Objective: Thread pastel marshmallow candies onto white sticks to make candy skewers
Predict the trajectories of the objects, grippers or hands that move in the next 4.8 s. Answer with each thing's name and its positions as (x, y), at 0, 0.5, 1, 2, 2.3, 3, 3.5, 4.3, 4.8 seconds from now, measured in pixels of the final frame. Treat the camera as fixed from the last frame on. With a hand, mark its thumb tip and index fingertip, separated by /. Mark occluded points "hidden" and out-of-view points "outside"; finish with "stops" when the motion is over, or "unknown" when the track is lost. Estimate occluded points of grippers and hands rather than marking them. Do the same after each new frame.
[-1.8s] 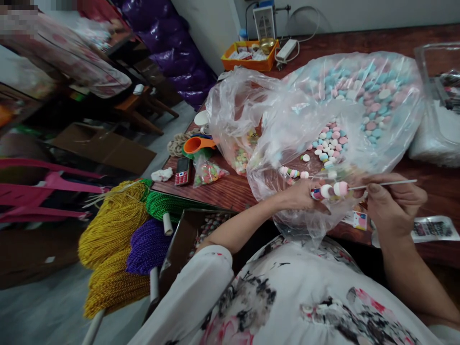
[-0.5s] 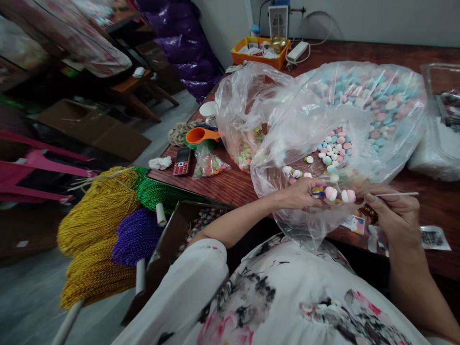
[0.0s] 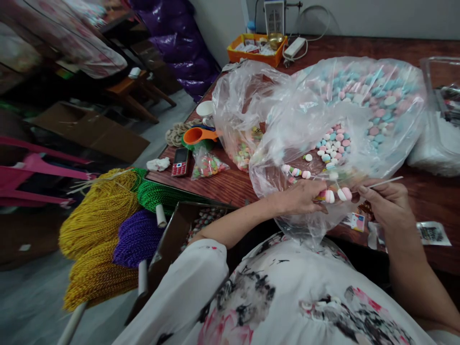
pastel marshmallow skewer: (341, 195) (333, 198) (342, 193) (329, 195) (337, 188) (343, 180) (342, 187) (330, 191) (338, 188)
clear printed candy sleeve: (320, 196) (322, 200) (321, 201) (312, 198) (319, 192) (319, 182) (321, 190) stops
left hand: (327, 214)/(333, 196) (342, 227)/(340, 207) (340, 222)/(339, 209) (334, 215)/(328, 205) (328, 200)/(328, 185) (339, 191)/(332, 188) (333, 203)/(338, 187) (342, 221)/(330, 208) (335, 216)/(322, 206)
right hand: (356, 189)/(354, 191) (343, 196)/(342, 200) (362, 187)/(358, 191) (345, 191)/(343, 198) unknown

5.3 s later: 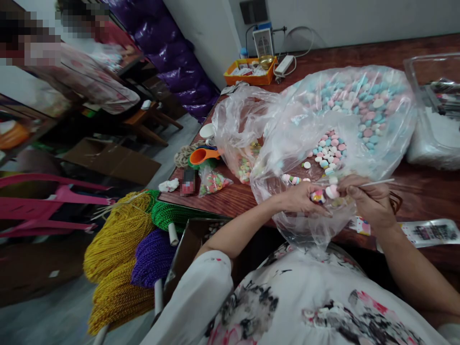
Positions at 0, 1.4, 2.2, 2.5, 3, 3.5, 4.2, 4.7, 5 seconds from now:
pastel marshmallow skewer: (330, 193) (330, 194) (339, 196) (334, 196) (329, 200) (333, 197) (325, 207) (334, 206) (325, 204)
clear printed candy sleeve: (317, 196) (322, 196) (327, 201) (325, 201) (322, 202) (324, 200) (322, 209) (331, 207) (323, 205)
left hand: (335, 220)/(327, 207) (324, 202)/(320, 209) (332, 221)/(332, 205) (337, 214)/(334, 206) (338, 216)/(331, 205) (337, 215)/(333, 199) (344, 229)/(340, 207) (353, 230)/(333, 224) (342, 218)/(328, 211)
right hand: (345, 189)/(338, 192) (356, 193)/(349, 193) (368, 184)/(363, 186) (357, 185)/(353, 187) (350, 197)/(345, 196) (355, 190)/(352, 189) (343, 203)/(336, 205) (347, 196)/(344, 198) (338, 195)/(335, 199)

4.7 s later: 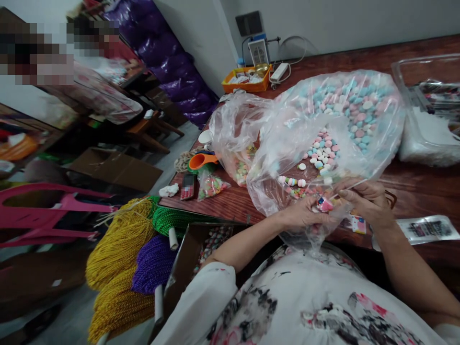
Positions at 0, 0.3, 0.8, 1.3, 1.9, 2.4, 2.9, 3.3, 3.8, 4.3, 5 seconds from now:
pastel marshmallow skewer: (326, 204) (319, 203) (316, 202) (317, 192) (317, 206) (313, 209) (313, 205) (320, 225) (326, 205) stops
clear printed candy sleeve: (323, 205) (317, 204) (314, 203) (315, 195) (315, 209) (309, 212) (312, 207) (319, 229) (322, 211) (318, 213) (319, 215)
left hand: (343, 227)/(326, 222) (335, 217)/(323, 210) (331, 216)/(326, 206) (324, 191)/(323, 202) (324, 195)/(323, 206) (321, 202)/(312, 216) (319, 207)/(312, 213) (330, 229)/(318, 233) (332, 204)/(327, 206) (328, 204)/(324, 205) (330, 205)/(327, 208)
right hand: (337, 193)/(335, 196) (330, 194)/(328, 198) (323, 199)/(319, 200) (329, 193)/(326, 190) (330, 204)/(331, 192) (336, 207)/(331, 200) (329, 203)/(320, 200) (332, 218)/(327, 224) (374, 189)/(371, 192) (381, 183)/(379, 187) (383, 190)/(382, 191)

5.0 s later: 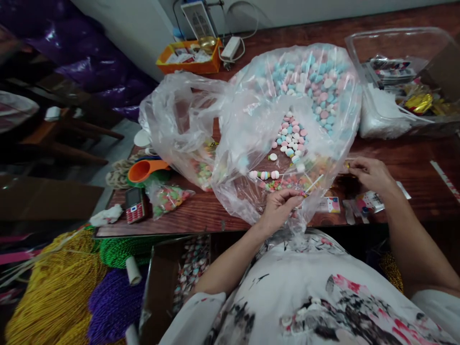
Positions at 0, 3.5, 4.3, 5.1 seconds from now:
pastel marshmallow skewer: (298, 199) (287, 184) (245, 227) hidden
clear printed candy sleeve: (295, 209) (288, 181) (244, 224) hidden
left hand: (304, 197)/(302, 199) (292, 195)/(293, 196) (243, 226)/(248, 220) (282, 178)/(283, 176)
right hand: (349, 169)/(348, 170) (295, 191)/(288, 195) unknown

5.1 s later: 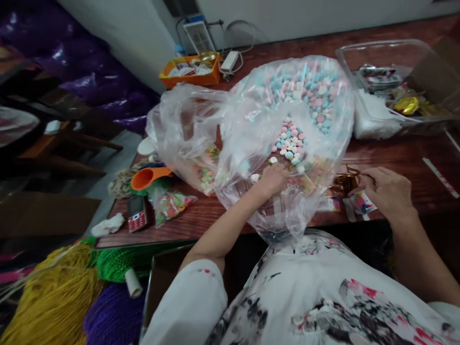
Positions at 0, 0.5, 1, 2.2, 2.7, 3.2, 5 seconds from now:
pastel marshmallow skewer: (259, 176) (259, 176) (259, 176) (268, 156) (304, 154) (314, 165) (329, 162)
clear printed candy sleeve: (331, 204) hidden hidden (325, 199) (327, 196) (324, 187) (294, 179)
left hand: (284, 179)/(285, 177) (330, 206)/(330, 204) (328, 218)/(325, 216) (319, 211)/(317, 211) (321, 210)/(320, 209) (309, 201)/(315, 192) (301, 182)/(280, 186)
right hand: (365, 173)/(358, 170) (345, 183)/(342, 186) (352, 181)/(347, 180) (270, 152)/(270, 155) (337, 135)/(336, 138) (353, 160)/(350, 166) (403, 151)/(400, 171)

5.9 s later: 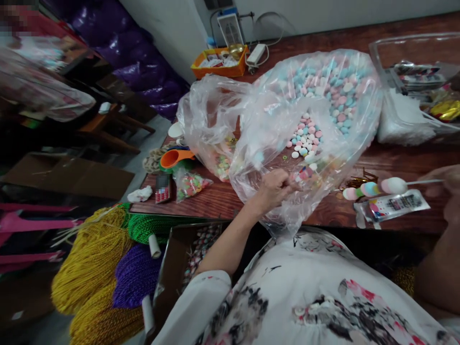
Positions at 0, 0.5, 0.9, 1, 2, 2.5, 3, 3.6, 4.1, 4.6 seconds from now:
pastel marshmallow skewer: (347, 189) (349, 202) (348, 203) (349, 198) (353, 203) (351, 193) (348, 181) (348, 184) (343, 190) hidden
clear printed candy sleeve: (301, 176) (301, 179) (301, 180) (303, 179) (306, 184) (315, 187) (318, 185) (316, 190) (314, 196) (304, 183)
left hand: (303, 188)/(285, 190) (303, 191)/(285, 192) (305, 194)/(286, 194) (305, 194)/(287, 194) (306, 199)/(289, 197) (315, 201)/(295, 199) (319, 207)/(303, 204) (314, 202)/(295, 200) (322, 214)/(320, 203) (322, 210)/(312, 186)

